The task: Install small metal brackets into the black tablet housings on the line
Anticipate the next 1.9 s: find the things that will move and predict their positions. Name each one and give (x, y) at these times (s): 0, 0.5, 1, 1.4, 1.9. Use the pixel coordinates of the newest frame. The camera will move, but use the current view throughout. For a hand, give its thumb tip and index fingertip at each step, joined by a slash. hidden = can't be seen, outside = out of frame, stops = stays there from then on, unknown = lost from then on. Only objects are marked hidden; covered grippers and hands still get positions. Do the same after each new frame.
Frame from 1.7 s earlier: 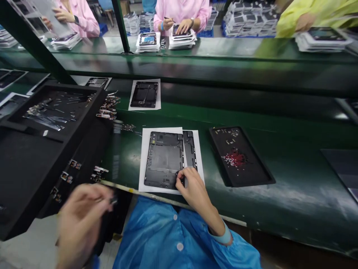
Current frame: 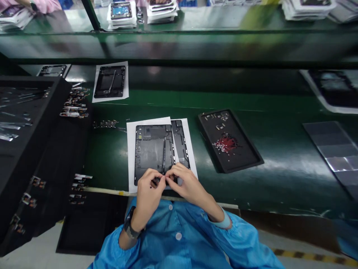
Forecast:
left hand: (164, 177)/(165, 181) (162, 178)/(165, 181) (161, 177)/(161, 175) (162, 175)/(159, 173) (162, 174)/(158, 173)

